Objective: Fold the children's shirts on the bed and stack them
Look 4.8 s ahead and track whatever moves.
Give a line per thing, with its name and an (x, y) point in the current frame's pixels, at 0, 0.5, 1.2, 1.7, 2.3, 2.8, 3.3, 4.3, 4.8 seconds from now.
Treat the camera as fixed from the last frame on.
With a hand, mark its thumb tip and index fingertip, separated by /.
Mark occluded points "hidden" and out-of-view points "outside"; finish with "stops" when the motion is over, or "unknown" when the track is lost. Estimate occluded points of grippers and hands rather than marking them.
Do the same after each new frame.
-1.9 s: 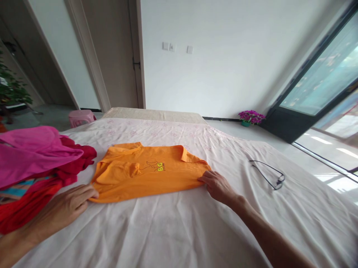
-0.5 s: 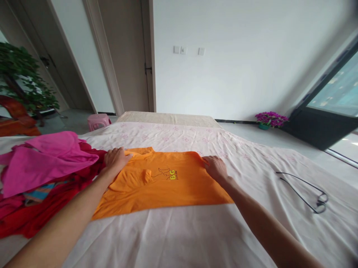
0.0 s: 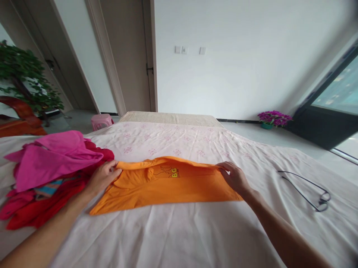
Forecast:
left hand: (121, 170)/(122, 169) (125, 167)/(125, 167) (113, 187)/(117, 188) (111, 184)/(109, 189) (120, 192)/(125, 193) (125, 194)/(121, 198) (148, 180)/(150, 175) (115, 166)/(116, 165) (118, 162)/(119, 163)
right hand: (221, 169)/(216, 167) (223, 176)/(214, 172) (226, 172)/(220, 169) (230, 175)/(222, 174) (195, 181)/(192, 181) (198, 181)/(197, 184) (222, 163)/(224, 160) (205, 172)/(203, 163) (205, 172)/(203, 164)

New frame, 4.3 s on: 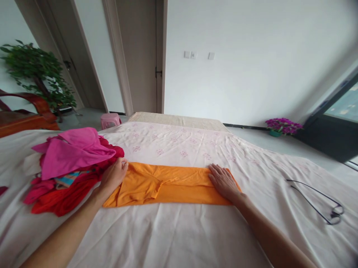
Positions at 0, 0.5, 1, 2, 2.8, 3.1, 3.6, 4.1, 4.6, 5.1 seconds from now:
left hand: (126, 163)/(126, 162) (128, 160)/(128, 161) (140, 162)/(145, 158) (128, 164)/(130, 160) (125, 164)/(127, 160) (125, 163)/(123, 161) (126, 161)/(129, 159) (146, 175)/(147, 165) (168, 192)/(173, 178) (166, 194)/(172, 180)
right hand: (211, 176)/(210, 167) (211, 175)/(209, 167) (210, 174)/(209, 166) (218, 178)/(218, 168) unknown

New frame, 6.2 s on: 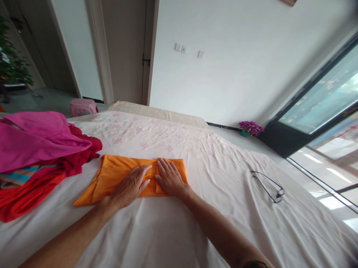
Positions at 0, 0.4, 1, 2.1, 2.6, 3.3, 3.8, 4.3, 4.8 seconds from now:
orange children's shirt: (144, 177) (145, 178) (145, 174) (147, 178) (162, 177) (161, 176) (160, 176) (158, 175) (157, 175)
left hand: (148, 180)/(152, 167) (125, 160)/(128, 156) (153, 184)/(159, 177) (144, 174)/(145, 168) (157, 183)/(159, 173) (153, 183)/(158, 174) (152, 184)/(158, 174) (153, 183)/(157, 174) (152, 180)/(158, 172)
right hand: (156, 175)/(158, 161) (178, 166)/(179, 158) (182, 168)/(183, 167) unknown

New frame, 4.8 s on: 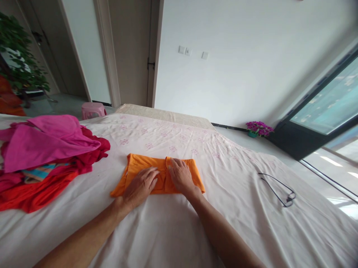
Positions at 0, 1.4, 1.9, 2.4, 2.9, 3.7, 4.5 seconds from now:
orange children's shirt: (161, 175) (177, 175) (160, 180) (157, 176) (157, 176) (162, 177) (161, 166)
left hand: (156, 179)/(162, 172) (182, 188)/(186, 176) (147, 153)/(156, 160) (146, 170)/(146, 162) (143, 169)/(142, 158) (148, 173)/(146, 160) (144, 175)/(159, 171)
right hand: (170, 168)/(169, 162) (211, 166)/(209, 166) (156, 165)/(156, 155) (170, 193)/(164, 180) (172, 190)/(165, 186) (180, 167)/(180, 161) (186, 163)/(184, 160)

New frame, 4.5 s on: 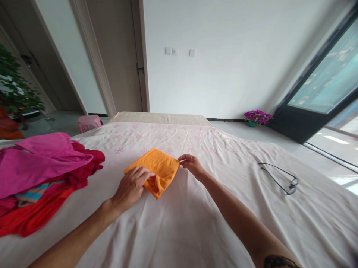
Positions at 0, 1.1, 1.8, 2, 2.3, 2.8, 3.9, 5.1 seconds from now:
orange children's shirt: (155, 170) (153, 177) (153, 176) (153, 176) (153, 177) (153, 177) (138, 185) (150, 189)
left hand: (138, 182)/(152, 176) (130, 172)/(129, 175) (132, 172)/(132, 170) (133, 173)/(132, 172) (133, 174)/(132, 170) (130, 176)/(131, 173) unknown
right hand: (181, 164)/(179, 161) (167, 192)/(164, 194) (168, 188)/(164, 185) (166, 188)/(163, 186) (162, 188)/(161, 190) (161, 203)/(158, 197) (166, 167)/(161, 164) (160, 207)/(157, 203)

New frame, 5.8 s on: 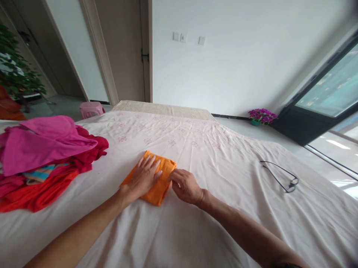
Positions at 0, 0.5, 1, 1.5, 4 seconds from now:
orange children's shirt: (151, 177) (149, 175) (150, 174) (149, 174) (207, 140)
left hand: (162, 173)/(162, 162) (168, 198)/(169, 177) (157, 193)/(167, 179) (162, 202)/(172, 185) (141, 156)/(143, 153)
right hand: (175, 182)/(169, 183) (183, 165)/(177, 164) (175, 173)/(177, 165) (174, 171)/(176, 161) (207, 144)/(209, 141)

